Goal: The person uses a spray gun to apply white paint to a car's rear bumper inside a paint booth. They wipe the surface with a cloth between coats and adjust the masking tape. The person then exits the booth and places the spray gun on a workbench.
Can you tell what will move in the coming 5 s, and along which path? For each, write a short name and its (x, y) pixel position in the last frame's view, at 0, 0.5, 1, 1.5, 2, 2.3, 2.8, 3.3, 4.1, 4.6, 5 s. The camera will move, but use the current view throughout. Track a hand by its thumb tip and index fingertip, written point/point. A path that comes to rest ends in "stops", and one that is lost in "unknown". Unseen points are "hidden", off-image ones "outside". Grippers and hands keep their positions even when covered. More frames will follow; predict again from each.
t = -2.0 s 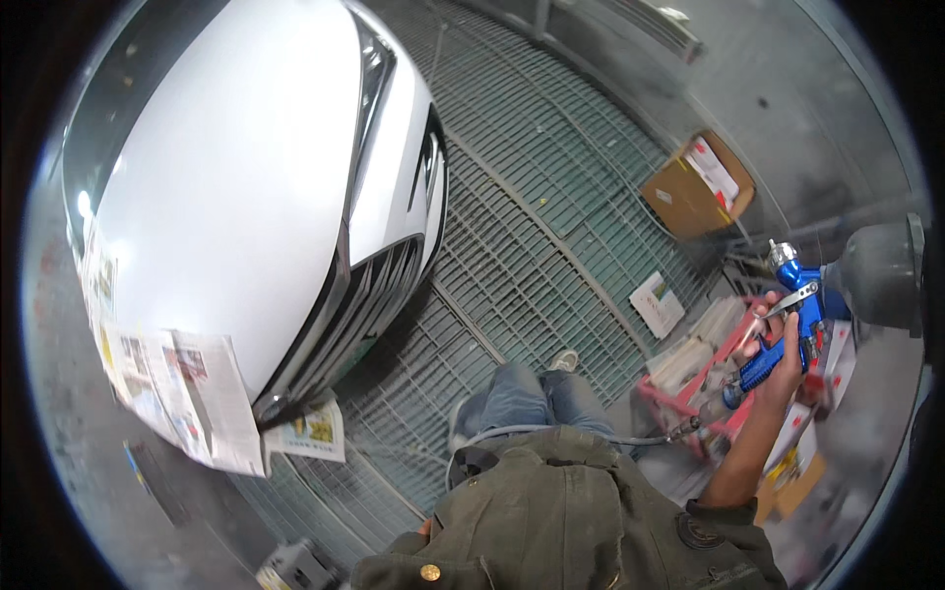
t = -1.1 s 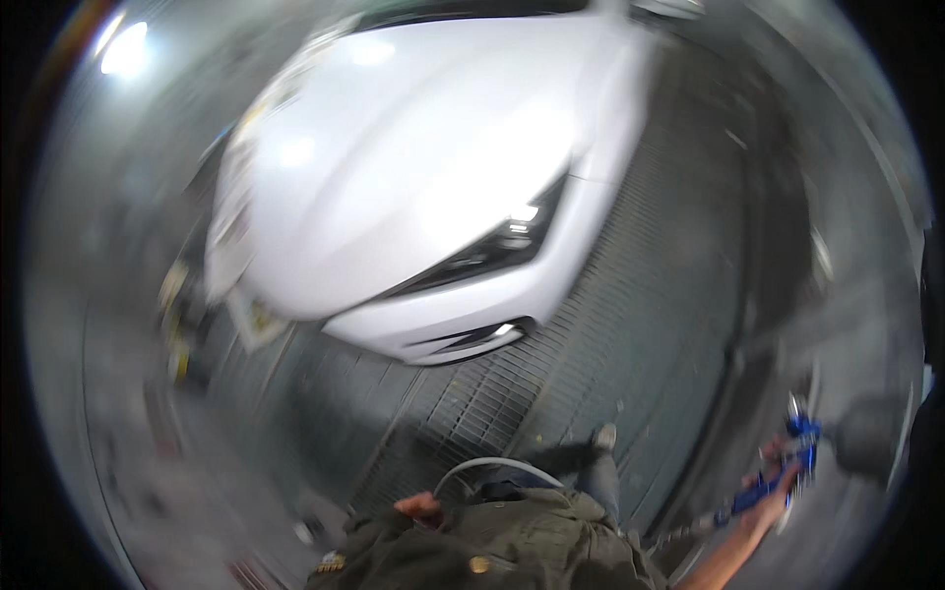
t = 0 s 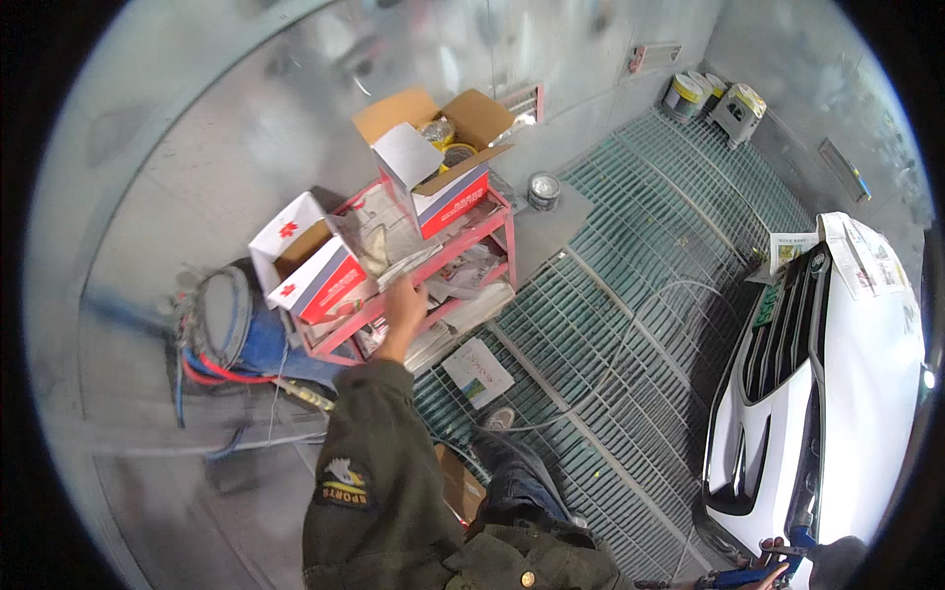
blue spray gun with grey cup: (797, 550) (814, 540) outside hidden hidden hidden hidden hidden hidden hidden hidden
pale yellow wiping cloth: (378, 245) (494, 315) (676, 422) outside hidden hidden hidden hidden hidden hidden hidden
long grey air hose: (591, 395) (543, 422) (650, 524) outside outside hidden hidden hidden hidden hidden hidden
left hand: (424, 287)/(418, 281) (399, 229)/(392, 228) (654, 403)/(660, 387) outside unknown
right hand: (789, 562)/(789, 548) (799, 551)/(789, 535) outside unknown

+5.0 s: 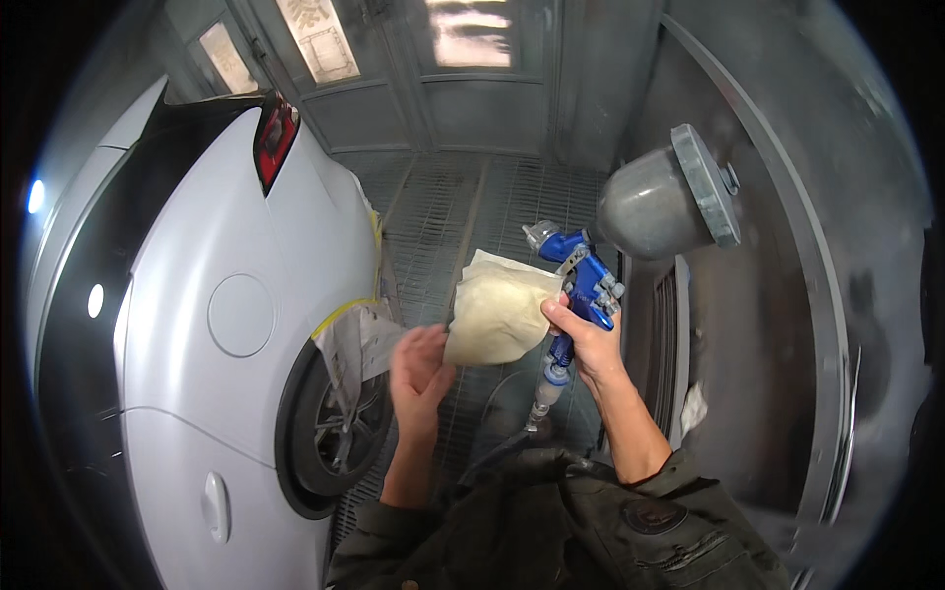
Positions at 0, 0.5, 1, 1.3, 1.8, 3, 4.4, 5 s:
blue spray gun with grey cup: (586, 265) (529, 95) (471, 43) (428, 51) (403, 65) (393, 147) (404, 152) (401, 152)
pale yellow wiping cloth: (499, 310) (481, 119) (423, 64) (410, 77) (408, 86) (430, 241) (376, 253) (341, 188)
long grey air hose: (492, 453) (488, 179) (470, 96) (431, 91) (405, 106) (427, 170) (429, 183) (427, 181)
left hand: (455, 374)/(426, 335) (473, 134)/(482, 133) (418, 72)/(421, 69) (420, 82)/(416, 84) (415, 82)/(409, 93) (430, 242)/(425, 250) (373, 244)/(366, 262) (348, 183)/(336, 180)
right hand: (548, 309)/(563, 306) (525, 108)/(518, 113) (472, 52)/(468, 57) (433, 63)/(427, 62) (418, 73)/(409, 77) (405, 151)/(388, 156) (411, 155)/(396, 158) (408, 158)/(396, 164)

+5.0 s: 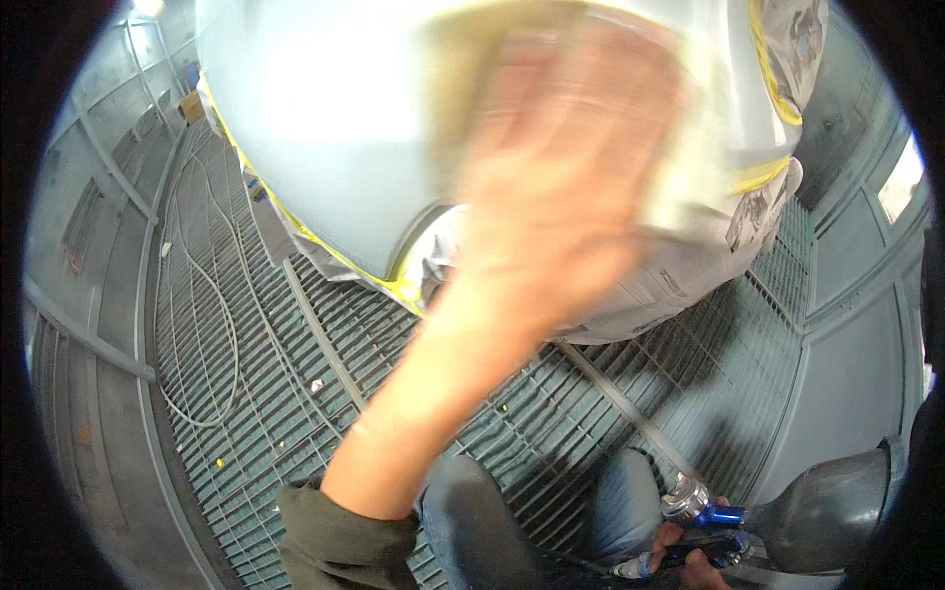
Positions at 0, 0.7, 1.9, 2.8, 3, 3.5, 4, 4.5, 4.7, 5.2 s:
blue spray gun with grey cup: (729, 524) (729, 522) (731, 527) (741, 502) (729, 507) (751, 515) (778, 487) (799, 470) (786, 459) (756, 462)
pale yellow wiping cloth: (576, 118) (579, 181) (575, 152) (671, 95) outside (721, 143) (347, 165) outside outside (307, 212)
long grey air hose: (576, 563) (567, 566) (584, 565) (166, 235) (210, 355) (245, 392) (261, 413) (270, 393) (270, 449) (273, 423)
left hand: (626, 182)/(627, 95) (654, 245)/(642, 137) (633, 239)/(659, 157) (668, 219)/(732, 175) outside (753, 221)/(771, 171) (416, 188)/(380, 149) outside unknown
right hand: (694, 542)/(708, 491) (696, 538)/(695, 499) (701, 544)/(676, 527) (725, 527)/(681, 516) (712, 533)/(670, 520) (733, 535)/(743, 477) (759, 522)/(730, 502) (767, 500)/(742, 499) (755, 499)/(727, 501) (723, 510)/(686, 504)

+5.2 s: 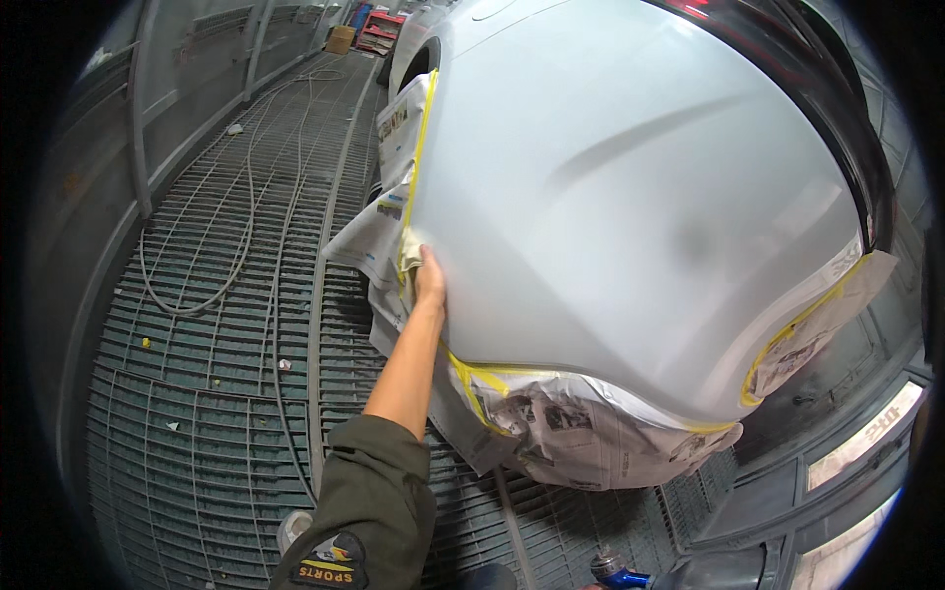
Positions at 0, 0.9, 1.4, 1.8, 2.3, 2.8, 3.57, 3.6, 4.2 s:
blue spray gun with grey cup: (638, 580) outside outside (709, 577) (576, 545) (353, 381) (358, 390) (360, 391) (564, 492)
pale yellow wiping cloth: (411, 251) (719, 345) (400, 394) outside outside (346, 573) (352, 578) (354, 580) outside
long grey air hose: (278, 383) (339, 344) outside outside (251, 453) (207, 427) (214, 423) (215, 422) outside
left hand: (424, 242)/(440, 250) (715, 401)/(750, 373) (402, 409)/(404, 395) outside outside (388, 541)/(394, 534) (388, 546)/(402, 540) (389, 546)/(404, 540) outside
right hand: outside outside outside outside/(691, 574) (553, 585)/(514, 565) (338, 420)/(328, 418) (344, 429)/(333, 446) (345, 430)/(334, 448) (537, 552)/(517, 489)

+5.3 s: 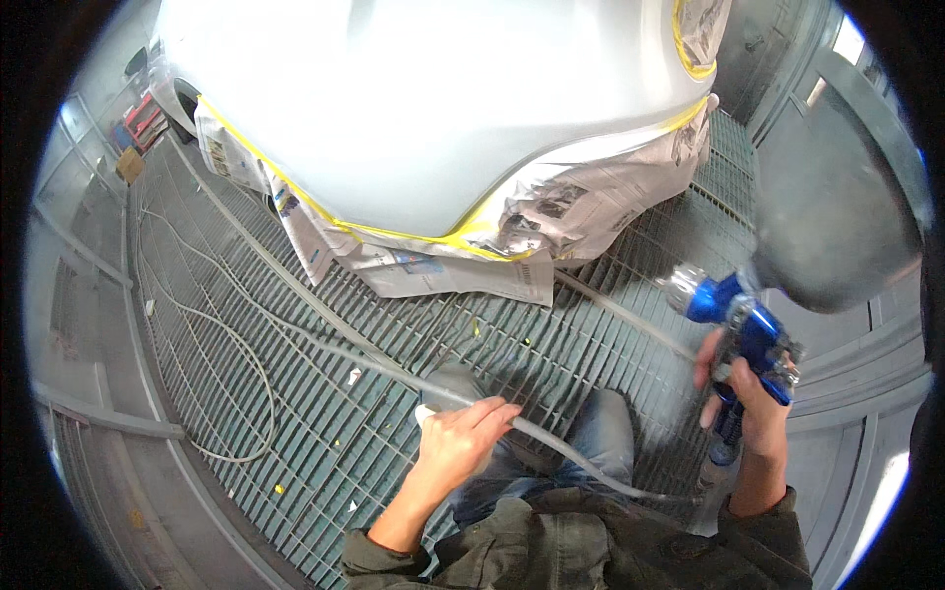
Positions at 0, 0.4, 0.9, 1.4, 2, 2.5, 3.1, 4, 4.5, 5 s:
blue spray gun with grey cup: (746, 310) (661, 263) (573, 267) (729, 208) (796, 169) (587, 182) (773, 121) (797, 398) (663, 483) (688, 472)
pale yellow wiping cloth: (443, 435) (428, 474) (410, 464) (423, 455) (446, 459) (421, 460) (444, 454) (438, 449) (435, 411) (570, 415)
long grey air hose: (495, 413) (438, 437) (423, 424) (459, 409) (485, 403) (440, 408) (483, 387) (479, 407) (489, 422) (458, 402)
left hand: (503, 427)/(509, 407) (442, 445)/(440, 430) (420, 435)/(419, 419) (431, 423)/(431, 408) (460, 425)/(456, 408) (430, 426)/(428, 410) (456, 418)/(453, 402) (450, 421)/(451, 407) (480, 431)/(484, 419) (606, 383)/(600, 377)
right hand: (737, 357)/(720, 338) (637, 315)/(626, 300) (568, 313)/(557, 294) (716, 255)/(701, 264) (780, 200)/(770, 214) (595, 240)/(583, 235) (768, 160)/(754, 183) (781, 421)/(774, 399) (652, 484)/(629, 478) (671, 491)/(649, 481)

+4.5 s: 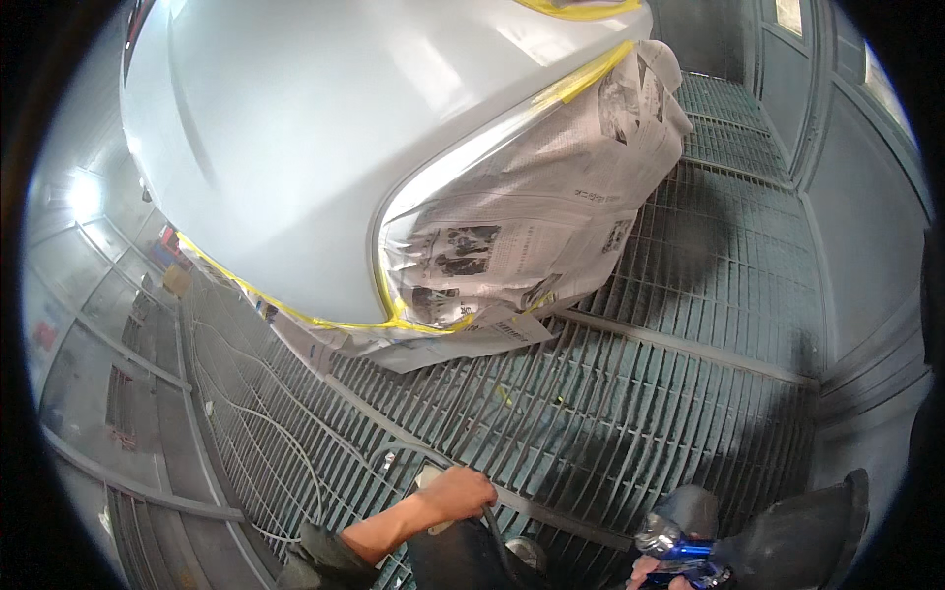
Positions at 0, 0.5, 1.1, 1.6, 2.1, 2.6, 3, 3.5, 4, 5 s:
blue spray gun with grey cup: (697, 565) (743, 536) (756, 533) (761, 536) (791, 532) hidden hidden hidden (843, 551) hidden
pale yellow wiping cloth: (436, 494) (566, 496) (556, 487) (572, 494) (555, 478) (479, 504) (622, 479) (642, 459) (631, 470) (583, 495)
long grey air hose: (480, 506) (434, 489) (427, 503) (434, 501) (437, 500) (550, 548) (580, 565) (591, 581) (596, 589) (597, 561)
left hand: (487, 511)/(493, 498) (610, 452)/(607, 443) (575, 424)/(579, 430) (603, 442)/(598, 443) (560, 410)/(576, 413) (509, 421)/(528, 424) (676, 399)/(681, 398) (683, 372)/(693, 369) (676, 378)/(687, 375) (612, 407)/(630, 402)
right hand: (679, 570)/(653, 561) (718, 564)/(690, 555) (731, 566)/(706, 549) (729, 568)/(707, 550) (711, 571)/(689, 554) (841, 553)/(834, 523) unknown

